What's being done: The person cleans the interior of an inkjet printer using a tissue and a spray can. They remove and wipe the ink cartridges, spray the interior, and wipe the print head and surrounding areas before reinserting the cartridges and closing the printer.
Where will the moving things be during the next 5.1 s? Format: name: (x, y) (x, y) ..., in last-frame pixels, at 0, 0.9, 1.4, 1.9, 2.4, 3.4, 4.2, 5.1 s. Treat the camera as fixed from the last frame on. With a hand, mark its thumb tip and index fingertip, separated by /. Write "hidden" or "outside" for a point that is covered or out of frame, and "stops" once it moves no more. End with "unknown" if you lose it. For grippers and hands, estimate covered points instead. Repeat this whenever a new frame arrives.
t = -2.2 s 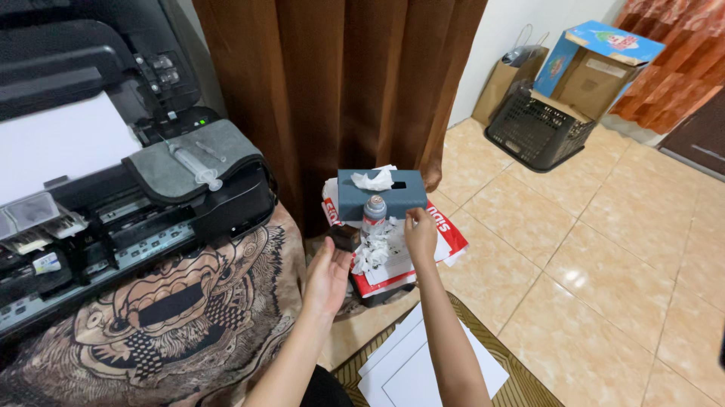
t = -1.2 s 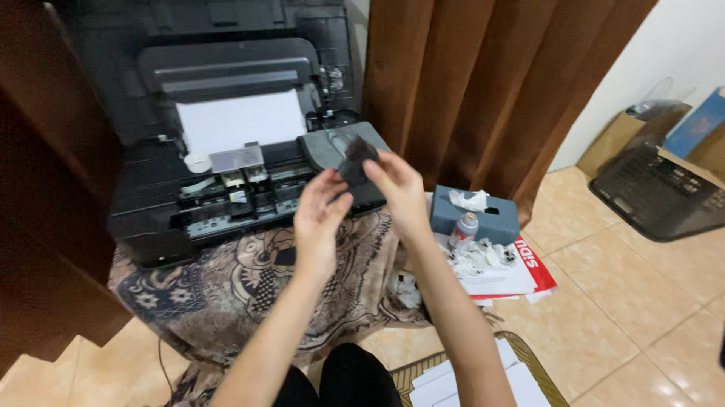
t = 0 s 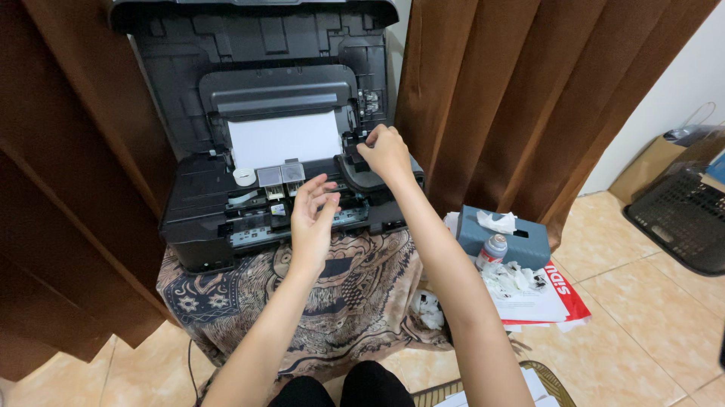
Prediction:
clear plastic syringe: hidden hidden (380, 161) (401, 166) (433, 241) (470, 295) (465, 293) (426, 295)
crumpled ink-stained tissue: (522, 276) (522, 276) (522, 276) (522, 276) (522, 276) (522, 276) (541, 271) (437, 264)
left hand: (337, 196)/(326, 177) (318, 207)/(309, 187) (337, 212)/(331, 192) (344, 215)/(340, 196) (424, 242)/(430, 233) (471, 288)/(469, 284) (468, 284)/(469, 281) (427, 307)/(424, 295)
right hand: (361, 147)/(372, 143) (378, 139)/(385, 134) (380, 169)/(387, 160) (403, 165)/(400, 161) (443, 248)/(434, 236) (496, 293)/(492, 290) (550, 281)/(550, 282) (450, 278)/(448, 271)

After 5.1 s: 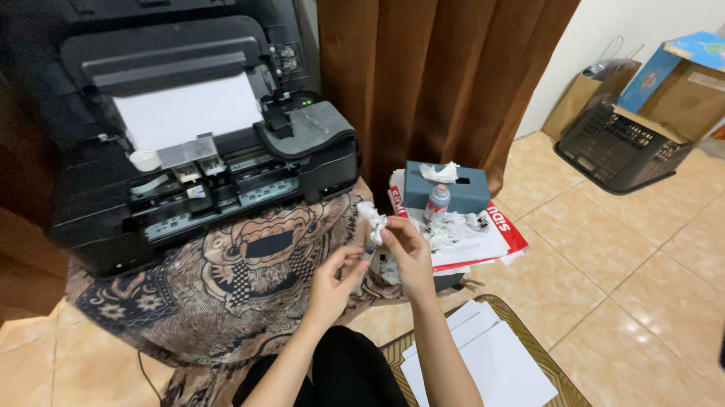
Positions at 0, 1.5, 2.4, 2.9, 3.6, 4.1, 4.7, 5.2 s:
clear plastic syringe: (367, 253) (350, 264) (346, 275) (335, 278) (336, 279) (329, 257) stops
crumpled ink-stained tissue: (373, 220) (363, 226) (364, 220) (346, 229) (346, 224) (371, 212) (342, 214) (339, 217)
left hand: (366, 265)/(364, 253) (345, 278)/(344, 261) (345, 283)/(343, 270) (335, 270)/(337, 260) (334, 272)/(347, 276) (329, 269)/(330, 255) (327, 265)/(328, 251) (329, 261)/(330, 247)
right hand: (385, 233)/(383, 226) (373, 237)/(372, 233) (371, 231)/(370, 227) (350, 241)/(352, 240) (353, 242)/(352, 239) (371, 227)/(370, 224) (347, 229)/(344, 226) (345, 234)/(344, 231)

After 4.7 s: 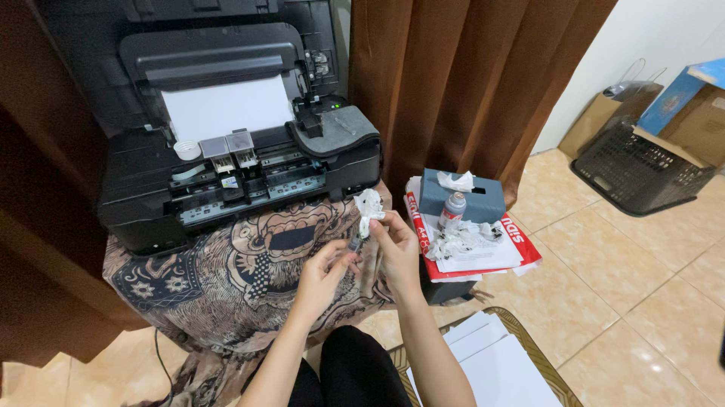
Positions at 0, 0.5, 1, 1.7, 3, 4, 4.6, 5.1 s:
clear plastic syringe: (351, 248) (353, 245) (350, 242) (386, 236) (439, 231) (292, 221) (252, 222) (231, 239)
clear needle cap: (341, 123) (341, 123) (341, 123) (341, 123) (341, 123) (325, 112) (310, 157) (288, 179)
crumpled ink-stained tissue: (368, 209) (365, 211) (391, 200) (463, 197) hidden hidden hidden hidden
left hand: (351, 257)/(351, 244) (353, 253)/(354, 241) (351, 254)/(350, 242) (387, 246)/(386, 241) (439, 224)/(437, 220) (281, 213)/(283, 205) (264, 222)/(256, 209) (244, 236)/(234, 221)
right hand: (373, 223)/(370, 220) (371, 228)/(370, 225) (390, 217)/(386, 211) (460, 210)/(462, 207) (450, 234)/(450, 227) (330, 118)/(334, 111) (328, 145)/(328, 135) (308, 168)/(308, 154)

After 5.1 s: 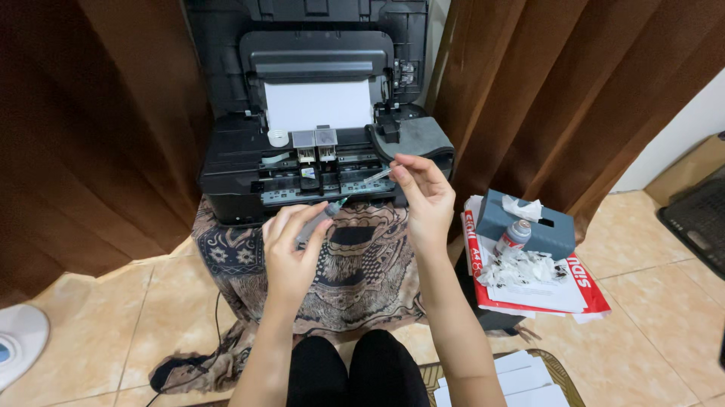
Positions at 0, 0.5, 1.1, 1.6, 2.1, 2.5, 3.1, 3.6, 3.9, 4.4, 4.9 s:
clear plastic syringe: (317, 223) (322, 227) (338, 246) (344, 253) (351, 235) (400, 228) (522, 237) (557, 266) (558, 294) (555, 290) (554, 288)
clear needle cap: (376, 176) (349, 201) (351, 210) (352, 218) (337, 192) (368, 184) (528, 193) (589, 246) (580, 279) (575, 271) (581, 275)
left hand: (328, 222)/(323, 207) (333, 228)/(328, 215) (339, 240)/(341, 229) (343, 245)/(348, 237) (343, 229)/(346, 218) (382, 223)/(382, 215) (511, 228)/(511, 222) (537, 272)/(538, 264) (537, 301)/(541, 292) (543, 301)/(542, 289) (543, 297)/(543, 284)
right hand: (397, 169)/(399, 156) (360, 191)/(366, 174) (359, 198)/(361, 189) (359, 206)/(361, 194) (365, 217)/(375, 184) (399, 255)/(407, 233) (507, 261)/(515, 250) (544, 276)/(546, 275) (559, 295)/(565, 299) (554, 286)/(562, 289) (559, 288)/(570, 292)

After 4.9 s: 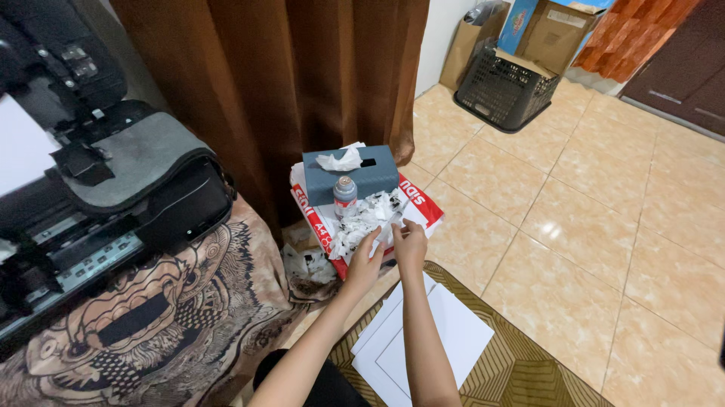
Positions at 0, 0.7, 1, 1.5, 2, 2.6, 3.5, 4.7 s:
black ink cartridge: (83, 165) (83, 165) (83, 165) (83, 165) (70, 153) (79, 156) (120, 206) (167, 266)
left hand: (383, 244)/(380, 229) (254, 237)/(233, 205) (49, 297)/outside outside outside outside (39, 306)/outside (148, 307)/(99, 313)
right hand: (394, 224)/(405, 221) (291, 197)/(303, 167) (165, 208)/(168, 166) (32, 178)/(51, 174) (41, 160)/(60, 163) (54, 174)/(62, 173) (122, 226)/(114, 228) (192, 284)/(189, 283)

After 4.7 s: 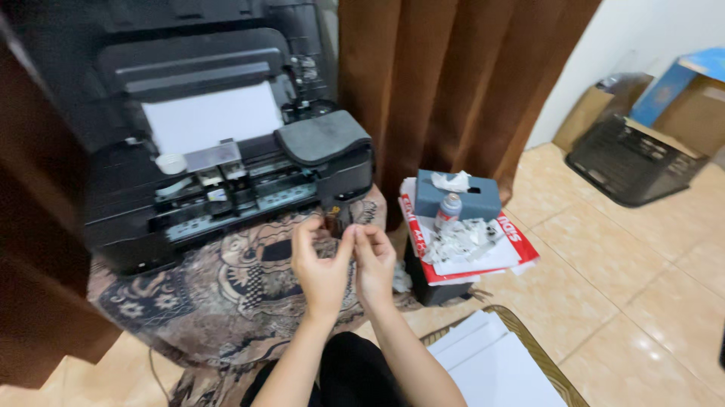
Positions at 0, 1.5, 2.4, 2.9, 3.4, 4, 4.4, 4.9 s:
black ink cartridge: (336, 217) (431, 248) (433, 248) (433, 247) (425, 236) (379, 227) (293, 228) (251, 237)
left hand: (351, 228)/(324, 222) (429, 258)/(424, 242) (431, 258)/(430, 241) (433, 256)/(429, 241) (429, 245)/(418, 233) (384, 240)/(373, 222) (289, 241)/(282, 231) (237, 249)/(248, 238)
right hand: (359, 231)/(356, 230) (451, 245)/(453, 244) (449, 248)/(452, 247) (451, 245)/(453, 244) (473, 224)/(475, 224) (424, 235)/(423, 229) (311, 256)/(316, 228) (262, 261)/(263, 230)

